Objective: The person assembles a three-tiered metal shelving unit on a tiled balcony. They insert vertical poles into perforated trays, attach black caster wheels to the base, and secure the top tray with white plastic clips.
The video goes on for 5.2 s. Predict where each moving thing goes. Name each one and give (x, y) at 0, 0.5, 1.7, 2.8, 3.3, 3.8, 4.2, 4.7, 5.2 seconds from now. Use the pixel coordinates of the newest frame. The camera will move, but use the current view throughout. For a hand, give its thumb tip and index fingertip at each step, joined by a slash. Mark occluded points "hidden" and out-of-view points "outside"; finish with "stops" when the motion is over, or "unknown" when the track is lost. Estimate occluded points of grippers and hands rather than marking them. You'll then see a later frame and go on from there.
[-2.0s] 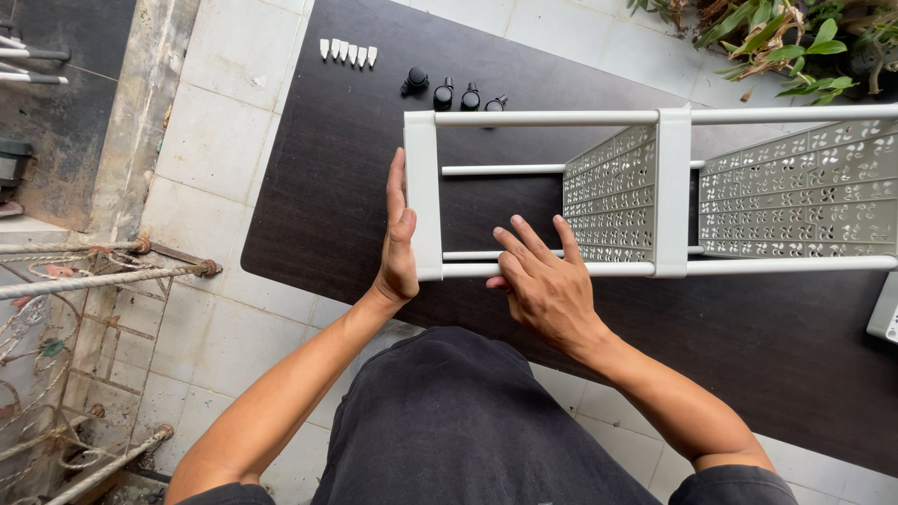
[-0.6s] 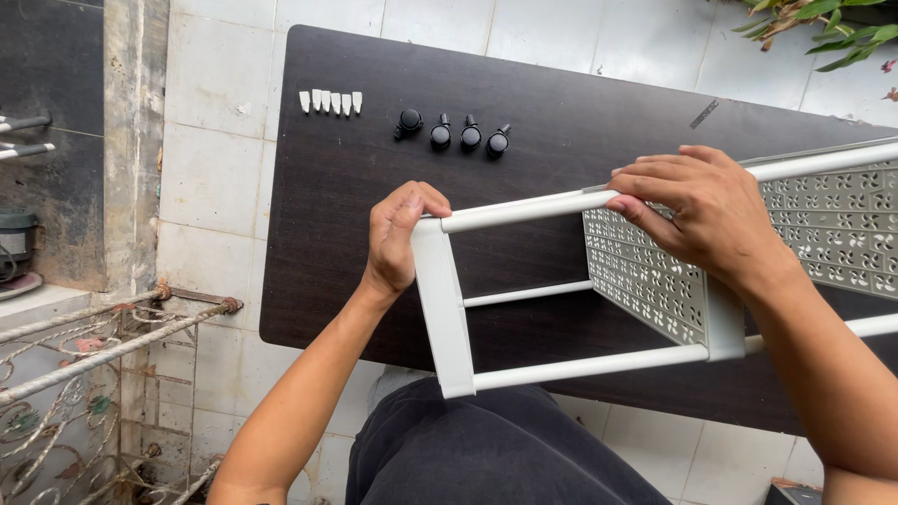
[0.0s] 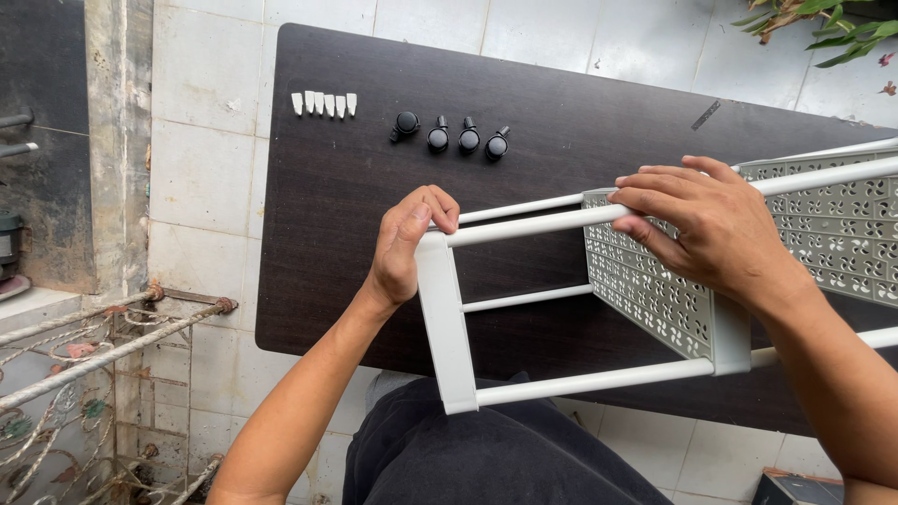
white tiered shelving unit: (800, 252) (796, 249) (810, 289) (821, 298) (817, 317) (816, 399) (803, 425) (775, 374) (738, 295)
left hand: (425, 211)/(444, 235) (421, 201)/(441, 235) (442, 365)/(474, 330) (472, 390)/(474, 383) (510, 397)/(504, 380) (506, 463)/(494, 435) (499, 468)/(479, 437) (476, 385)/(455, 366) (448, 316)/(436, 292)
right hand: (619, 229)/(617, 198) (629, 224)/(641, 209) (629, 305)/(638, 262) (619, 370)/(667, 352) (677, 326)/(650, 302) (671, 374)/(635, 355) (674, 366)/(632, 346) (651, 298)/(612, 277) (596, 234)/(560, 209)

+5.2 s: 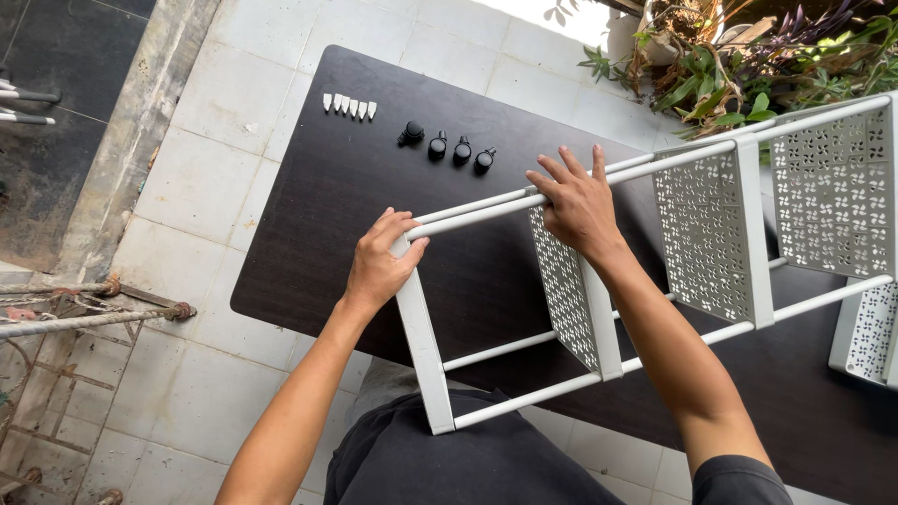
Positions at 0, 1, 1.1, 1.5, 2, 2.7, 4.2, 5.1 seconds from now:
white tiered shelving unit: (659, 241) (643, 249) (645, 250) (644, 254) (652, 253) (682, 272) (688, 209) (692, 213)
left hand: (425, 244)/(418, 226) (432, 251)/(422, 208) (438, 271)/(431, 227) (485, 410)/(472, 355) (477, 421)/(476, 403) (470, 392)/(459, 390) (384, 217)/(408, 241) (386, 191)/(405, 220)
right hand: (554, 199)/(527, 175) (542, 233)/(539, 192) (547, 249)/(547, 208) (564, 381)/(572, 314) (574, 360)/(574, 339) (602, 330)/(582, 305) (544, 231)/(552, 207) (544, 221)/(556, 203)

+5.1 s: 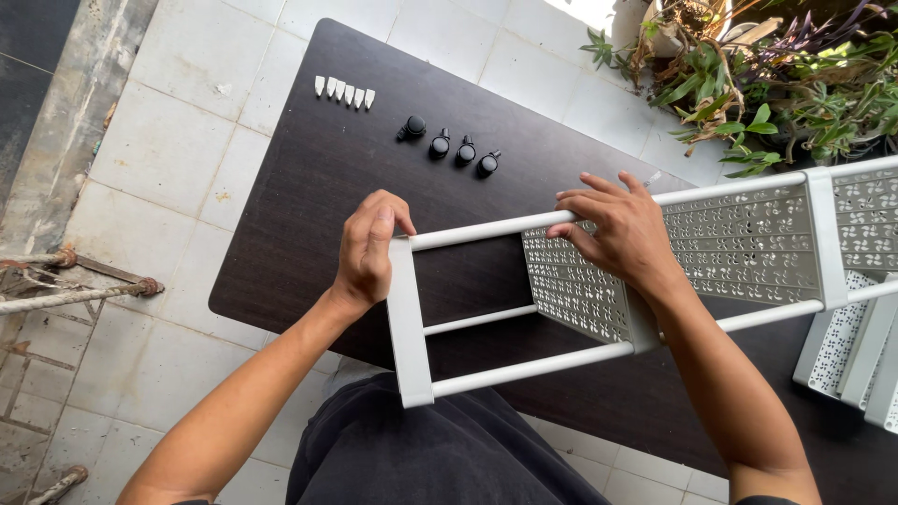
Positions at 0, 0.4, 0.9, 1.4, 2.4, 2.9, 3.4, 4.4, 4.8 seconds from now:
white tiered shelving unit: (709, 252) (696, 237) (696, 234) (696, 231) (697, 242) (696, 236) (703, 243) (704, 242) (724, 227)
left hand: (385, 210)/(403, 237) (436, 370)/(436, 365) (431, 363)/(428, 369) (437, 356)/(432, 363) (436, 355)/(433, 360) (443, 366)/(437, 366) (443, 376)/(444, 382) (440, 369)/(429, 302) (458, 352)/(457, 283)
right hand: (548, 238)/(561, 217) (559, 239)/(568, 191) (577, 322)/(593, 261) (573, 316)/(586, 258) (550, 360)/(576, 265) (554, 359)/(581, 264) (555, 363)/(586, 290) (449, 363)/(486, 317) (464, 348)/(483, 316)

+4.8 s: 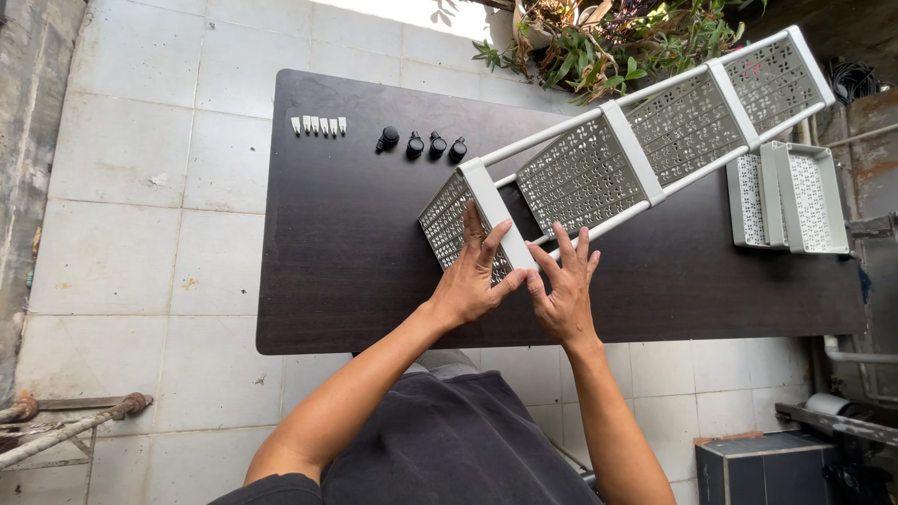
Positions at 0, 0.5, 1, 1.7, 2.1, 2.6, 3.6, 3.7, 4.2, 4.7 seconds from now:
black caster wheel: (387, 139) (387, 139) (387, 139) (387, 134) (371, 127) (392, 182) (497, 298) (494, 297) (497, 292) (495, 284)
left hand: (523, 279)/(507, 219) (481, 256)/(473, 210) (378, 180)/(375, 174) (382, 151)/(378, 138) (366, 133)/(366, 121) (394, 204)/(391, 157) (506, 320)/(497, 282) (506, 320)/(497, 284) (503, 311)/(501, 282) (497, 295)/(497, 278)
right hand: (526, 276)/(528, 249) (514, 264)/(516, 234) (395, 190)/(401, 165) (388, 141)/(384, 118) (372, 140)/(378, 117) (405, 196)/(405, 172) (512, 302)/(520, 236) (509, 303)/(514, 233) (514, 300)/(507, 217) (498, 273)/(510, 204)

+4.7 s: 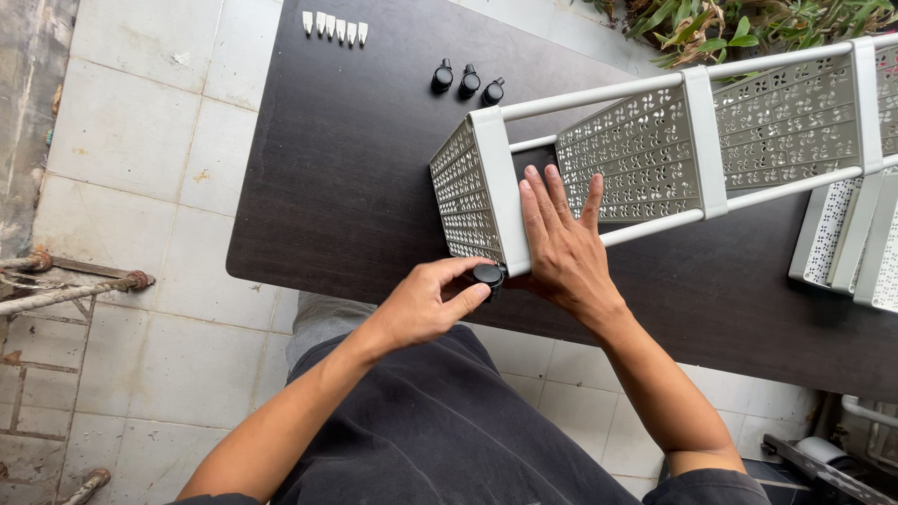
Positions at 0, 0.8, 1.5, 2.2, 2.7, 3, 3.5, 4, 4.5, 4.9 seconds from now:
white tiered shelving unit: (751, 135) (749, 136) (747, 140) (720, 134) stops
black caster wheel: (487, 276) (487, 272) (495, 281) (483, 267) (481, 231) stops
black caster wheel: (442, 77) (442, 77) (442, 77) (442, 77) (442, 77) (442, 77) (449, 68) (410, 46) (427, 101) (443, 112)
left hand: (486, 291)/(493, 268) (506, 290)/(488, 280) (515, 301)/(486, 276) (499, 303)/(481, 246) (392, 145)/(393, 118) (410, 94)/(413, 72) (443, 83)/(450, 56) (409, 70)/(419, 53) (414, 123)/(440, 100) (433, 123)/(457, 107)
right hand: (499, 260)/(531, 182) (490, 266)/(528, 184) (509, 247)/(529, 191) (521, 267)/(522, 177) (368, 155)/(393, 105) (416, 94)/(446, 75) (447, 84)/(462, 75) (397, 67)/(408, 44) (422, 125)/(440, 103) (431, 134)/(485, 112)

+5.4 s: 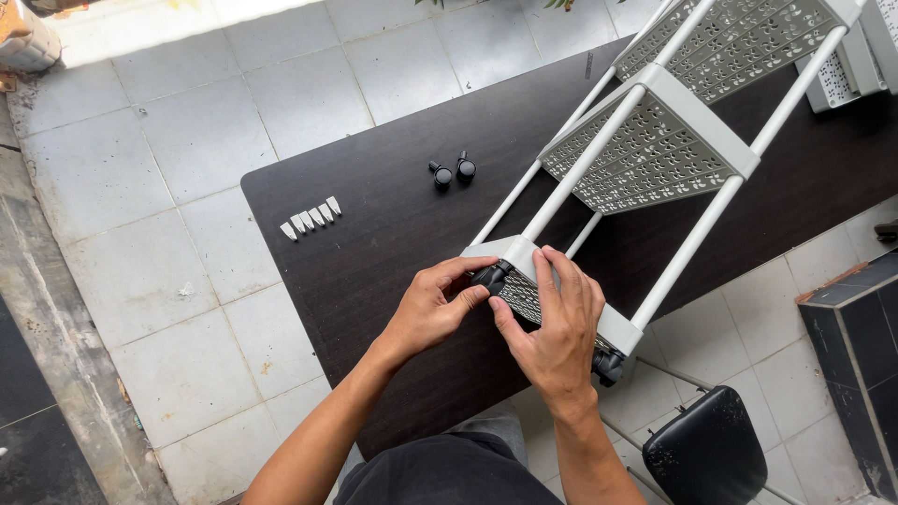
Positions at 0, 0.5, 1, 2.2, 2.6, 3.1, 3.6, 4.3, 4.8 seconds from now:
white tiered shelving unit: (699, 91) (695, 85) (685, 89) (655, 82) (650, 76) (675, 77) (675, 77) (726, 89) (731, 108)
black caster wheel: (490, 278) (486, 280) (484, 281) (475, 262) (475, 261) (487, 269) (487, 269) (495, 276) (483, 293)
left hand: (486, 293)/(496, 262) (479, 298)/(492, 265) (481, 300)/(492, 265) (487, 293)/(492, 239) (488, 295)/(495, 242) (427, 279)/(434, 263) (517, 351)/(500, 299) (623, 337)/(623, 306) (613, 357)/(588, 322)
right hand: (495, 303)/(538, 254) (492, 304)/(535, 249) (491, 302)/(528, 245) (494, 287)/(522, 231) (498, 288)/(526, 230) (479, 330)/(481, 298) (552, 341)/(584, 278) (634, 235)/(630, 210) (629, 244)/(611, 233)

